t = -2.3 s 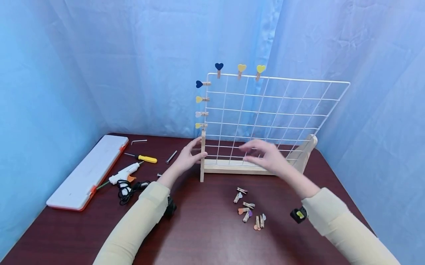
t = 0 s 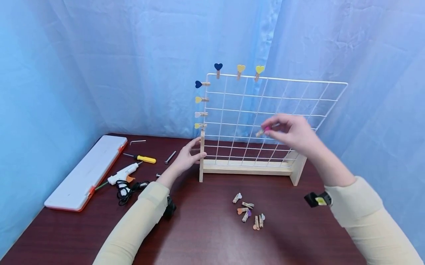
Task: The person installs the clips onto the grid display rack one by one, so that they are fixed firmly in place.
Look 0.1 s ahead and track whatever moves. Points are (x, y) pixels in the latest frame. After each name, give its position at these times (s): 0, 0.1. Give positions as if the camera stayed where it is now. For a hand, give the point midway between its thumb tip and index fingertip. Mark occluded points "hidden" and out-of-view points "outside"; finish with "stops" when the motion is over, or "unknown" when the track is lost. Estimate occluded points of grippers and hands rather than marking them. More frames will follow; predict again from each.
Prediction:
wooden clip with magenta heart: (263, 131) (268, 117)
right hand: (266, 131) (273, 118)

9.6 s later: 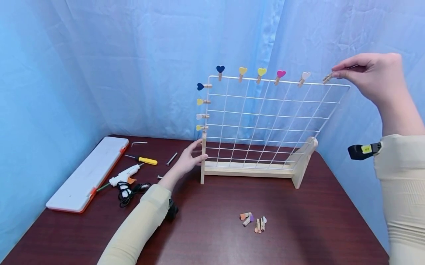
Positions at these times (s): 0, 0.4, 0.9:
right hand: (336, 71) (328, 72) (327, 72)

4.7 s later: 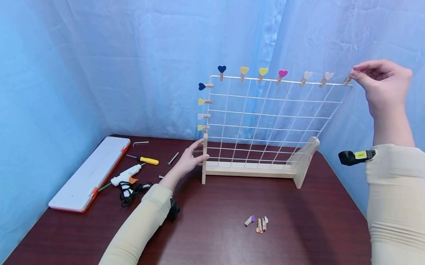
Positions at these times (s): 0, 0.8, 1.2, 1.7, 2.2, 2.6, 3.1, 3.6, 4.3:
wooden clip with purple heart: (250, 220) (250, 220) (250, 220) (250, 220) (250, 220) (249, 219) (252, 207) (286, 162) (354, 108)
right hand: (355, 69) (359, 72) (334, 99) (274, 164) (253, 211) (253, 217) (257, 205) (292, 158) (363, 110)

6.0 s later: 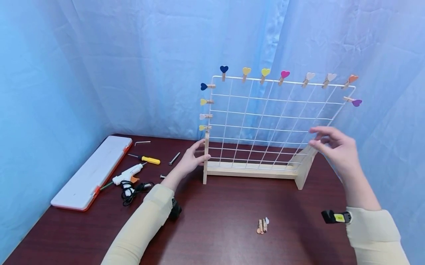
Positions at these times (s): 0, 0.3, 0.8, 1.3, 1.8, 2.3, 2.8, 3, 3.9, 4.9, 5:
wooden clip with white heart: (266, 224) (266, 224) (266, 224) (265, 224) (266, 217) (294, 166) (328, 135) (341, 126) (339, 116) stops
right hand: (313, 137) (283, 168) (267, 209) (267, 220) (270, 213) (299, 165) (336, 136) (346, 128) (345, 117) (281, 170) (272, 181)

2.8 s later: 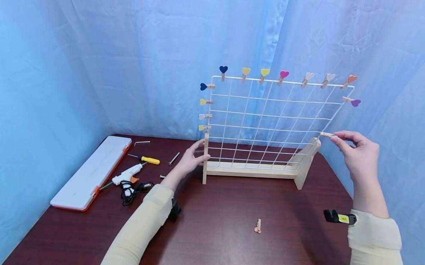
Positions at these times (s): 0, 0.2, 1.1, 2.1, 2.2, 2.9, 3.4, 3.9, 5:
wooden clip with white heart: (327, 135) (340, 126) (338, 116) stops
wooden clip with peach heart: (258, 227) (258, 227) (258, 227) (258, 227) (258, 227) (257, 227) (256, 225) (264, 197) (334, 139)
right hand: (335, 136) (346, 128) (344, 117) (280, 170) (272, 180) (257, 227) (258, 225) (267, 195) (342, 139)

